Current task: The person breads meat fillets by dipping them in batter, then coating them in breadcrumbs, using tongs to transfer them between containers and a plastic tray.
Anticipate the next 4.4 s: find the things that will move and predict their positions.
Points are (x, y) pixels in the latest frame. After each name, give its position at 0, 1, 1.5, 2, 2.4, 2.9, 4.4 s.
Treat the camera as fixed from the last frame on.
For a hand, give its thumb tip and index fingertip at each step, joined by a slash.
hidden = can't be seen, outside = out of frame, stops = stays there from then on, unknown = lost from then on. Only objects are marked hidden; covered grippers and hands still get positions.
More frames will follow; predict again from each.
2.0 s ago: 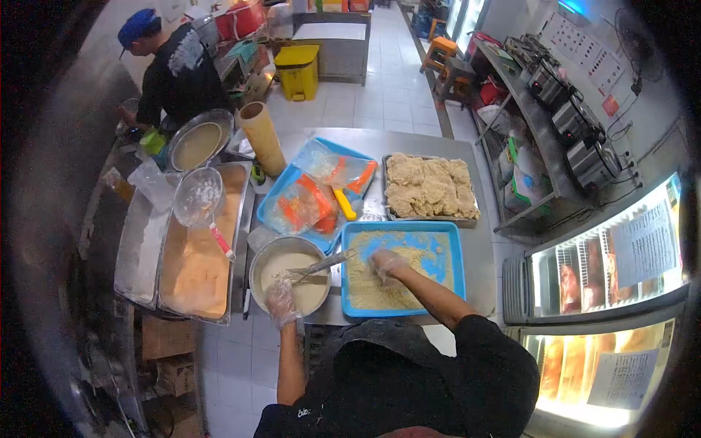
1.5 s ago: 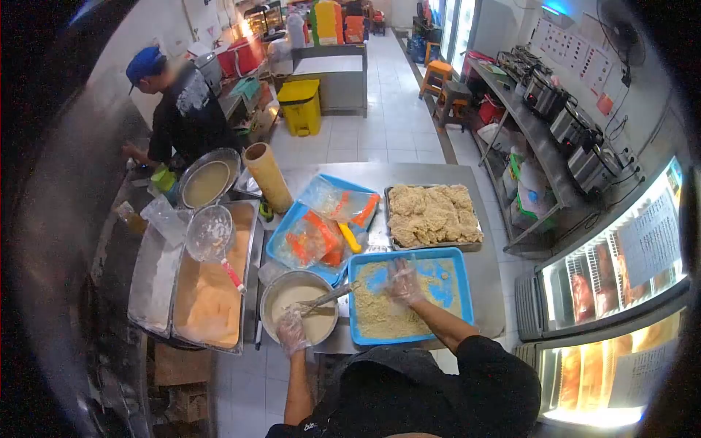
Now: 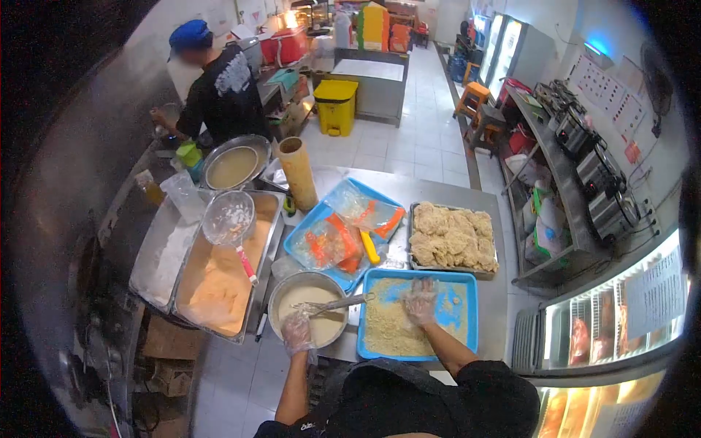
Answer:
right hand: (407, 295)/(418, 279) (371, 342)/(368, 325) (413, 313)/(409, 300) (386, 304)/(393, 288) (393, 302)/(400, 288) (397, 294)/(405, 283) (404, 323)/(405, 313)

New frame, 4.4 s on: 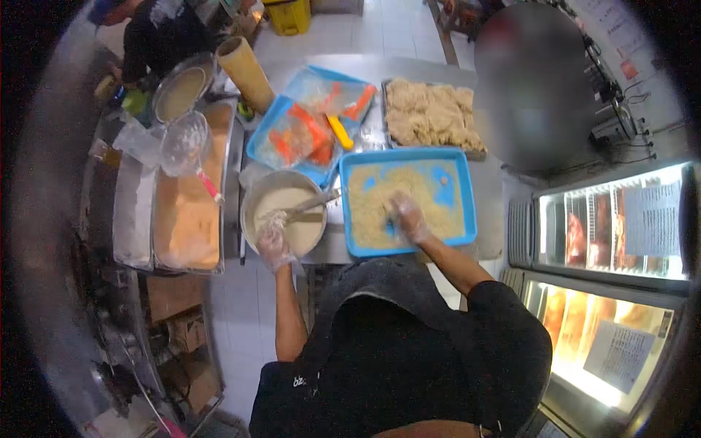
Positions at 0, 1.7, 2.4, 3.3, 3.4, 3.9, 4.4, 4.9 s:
breaded meat fillet: (392, 208) (388, 200) (424, 181) (412, 194) (414, 193) (412, 192) (445, 100) (449, 102)
right hand: (392, 212)/(391, 201) (394, 212)/(388, 196) (426, 188)/(423, 180) (420, 180)/(412, 181) (421, 180)/(413, 182) (422, 182)/(416, 179) (451, 84)/(448, 83) (459, 121)/(462, 113)

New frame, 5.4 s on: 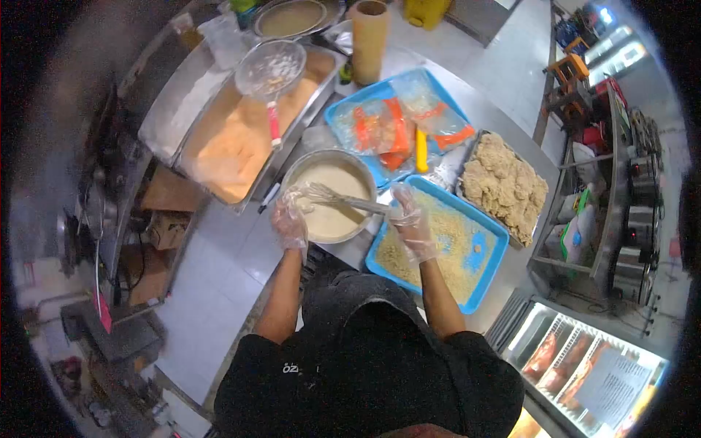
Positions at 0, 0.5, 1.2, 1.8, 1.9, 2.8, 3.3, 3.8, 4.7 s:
metal whisk: (350, 201) (341, 187) (355, 211) (369, 208) (371, 203) (360, 208) (376, 202) (360, 214) (366, 224)
left hand: (289, 205)/(286, 195) (271, 197)/(277, 193) (291, 211)/(293, 210) (295, 216)/(291, 204) (293, 212)/(291, 200) (298, 192)/(303, 181) (303, 188)/(305, 179) (300, 184)/(300, 176) (296, 190)/(300, 188)
right hand: (392, 211)/(398, 189) (379, 165)/(375, 169) (410, 192)/(395, 204) (430, 204)/(417, 208) (436, 208)/(424, 208) (412, 219)/(409, 209) (432, 224)/(441, 216) (400, 225)/(404, 220) (411, 220)/(406, 223)

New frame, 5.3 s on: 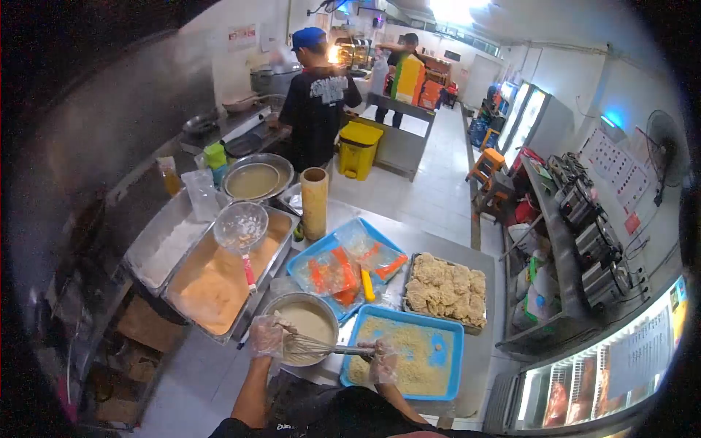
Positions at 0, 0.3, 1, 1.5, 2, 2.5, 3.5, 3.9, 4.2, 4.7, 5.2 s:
metal whisk: (331, 349) (328, 350) (325, 349) (324, 344) (317, 345) (314, 347) (348, 336) (345, 337) stops
left hand: (279, 323)/(281, 319) (278, 330)/(277, 327) (279, 337)/(275, 335) (275, 330)/(275, 326) (277, 330)/(274, 329) (278, 330)/(275, 329) (288, 307)/(285, 303) (293, 320)/(287, 319) (294, 322)/(288, 319) (294, 331)/(292, 324) (289, 327)/(286, 323)
right hand: (376, 340)/(369, 343) (359, 344)/(356, 339) (346, 330)/(347, 320) (355, 322)/(349, 315) (325, 341)/(324, 332) (324, 344)/(320, 341) (368, 337)/(370, 332) (362, 333)/(361, 327) (360, 332)/(359, 326) (357, 332)/(357, 326) (363, 333)/(363, 324)

